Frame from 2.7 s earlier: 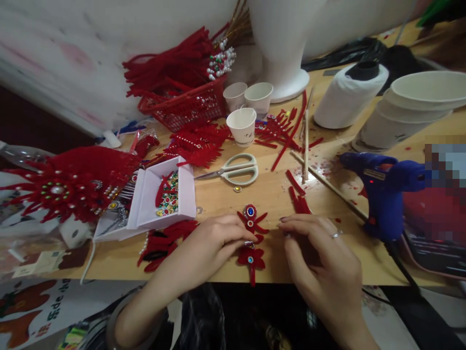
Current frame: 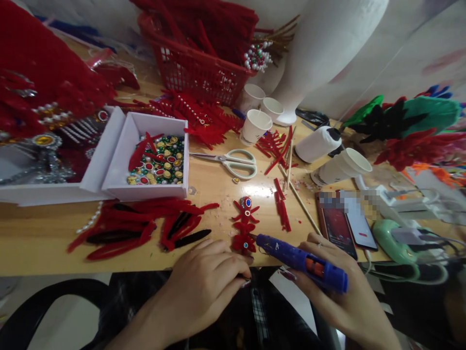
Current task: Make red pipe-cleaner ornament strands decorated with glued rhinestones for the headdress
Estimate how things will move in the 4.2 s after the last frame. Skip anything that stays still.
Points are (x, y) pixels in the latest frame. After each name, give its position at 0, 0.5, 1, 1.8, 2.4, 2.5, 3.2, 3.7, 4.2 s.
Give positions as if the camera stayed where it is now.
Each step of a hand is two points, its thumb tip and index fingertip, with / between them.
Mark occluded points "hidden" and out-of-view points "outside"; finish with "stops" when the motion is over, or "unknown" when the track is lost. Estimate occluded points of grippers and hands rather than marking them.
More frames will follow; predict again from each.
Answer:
blue hot glue gun: (306, 262) (305, 259) (307, 263) (335, 200) (329, 207) stops
yellow teardrop rhinestone: hidden hidden hidden (250, 287) (250, 261) (250, 255) (251, 232) (248, 231) (246, 230)
left hand: (244, 276)/(248, 280) (243, 276)/(247, 279) (243, 276)/(247, 279) (245, 280)/(252, 288) (240, 229)/(249, 231) (241, 229)/(251, 232) (241, 227)/(253, 221) (246, 261)/(242, 246) (247, 263)/(242, 248)
right hand: (291, 264)/(307, 276) (289, 258)/(300, 269) (292, 265)/(302, 274) (322, 189)/(320, 202) (274, 251)/(272, 240) (270, 253)/(267, 242) (273, 250)/(266, 239) (264, 251)/(247, 230) (270, 253)/(252, 227)

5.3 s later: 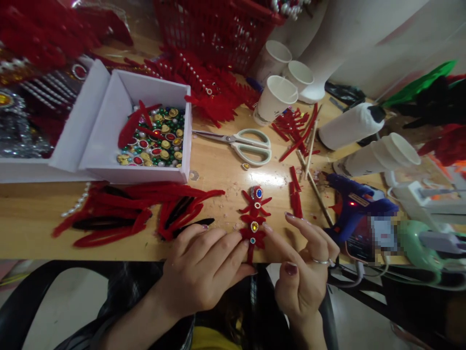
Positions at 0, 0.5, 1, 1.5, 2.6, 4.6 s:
yellow teardrop rhinestone: (254, 227) (256, 226) (258, 226) (254, 226) (258, 224) (264, 225)
left hand: (253, 259)/(248, 244) (258, 257)/(251, 245) (227, 236)/(245, 228) (239, 241)/(253, 223) (243, 240)/(254, 224) (262, 256)/(273, 253)
right hand: (291, 258)/(266, 224) (273, 250)/(257, 229) (282, 242)/(281, 233) (274, 239)/(268, 233) (274, 241)/(269, 231) unknown

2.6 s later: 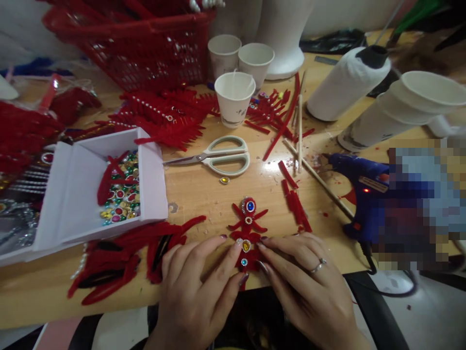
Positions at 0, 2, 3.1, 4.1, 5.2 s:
left hand: (232, 267)/(241, 246) (222, 306)/(228, 305) (216, 249)/(225, 247) (222, 212)/(226, 217) outside/(217, 309)

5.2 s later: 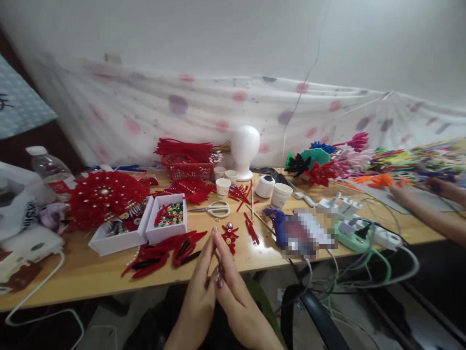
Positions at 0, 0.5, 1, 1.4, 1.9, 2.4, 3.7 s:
red pipe-cleaner ornament strand with gems: (229, 238) (229, 238) (229, 238) (229, 238) (229, 238) (230, 237) (199, 219)
yellow teardrop rhinestone: (229, 240) (229, 240) (229, 240) (229, 240) (229, 240) (229, 239) (197, 224)
left hand: (219, 264)/(217, 238) (238, 296)/(257, 286) (204, 262)/(208, 276) (205, 250)/(204, 260) (213, 250)/(216, 248) (217, 250)/(219, 250) (196, 228)/(195, 226)
right hand: (217, 277)/(217, 238) (256, 239)/(246, 224) (245, 234)/(238, 230) (246, 234)/(241, 232) (240, 235)/(236, 239) (240, 231)/(235, 236) (215, 222)/(210, 221)

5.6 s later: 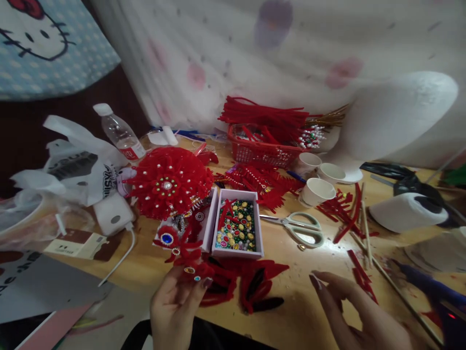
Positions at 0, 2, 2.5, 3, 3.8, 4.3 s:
red pipe-cleaner ornament strand with gems: (182, 262) (246, 256) (256, 257) (219, 273) (261, 273) (289, 273)
yellow teardrop rhinestone: (189, 270) (245, 266) (253, 266) (214, 283) (259, 283) (289, 283)
left hand: (204, 275)/(193, 265) (253, 289)/(247, 263) (249, 290)/(247, 261) (211, 295)/(207, 271) unknown

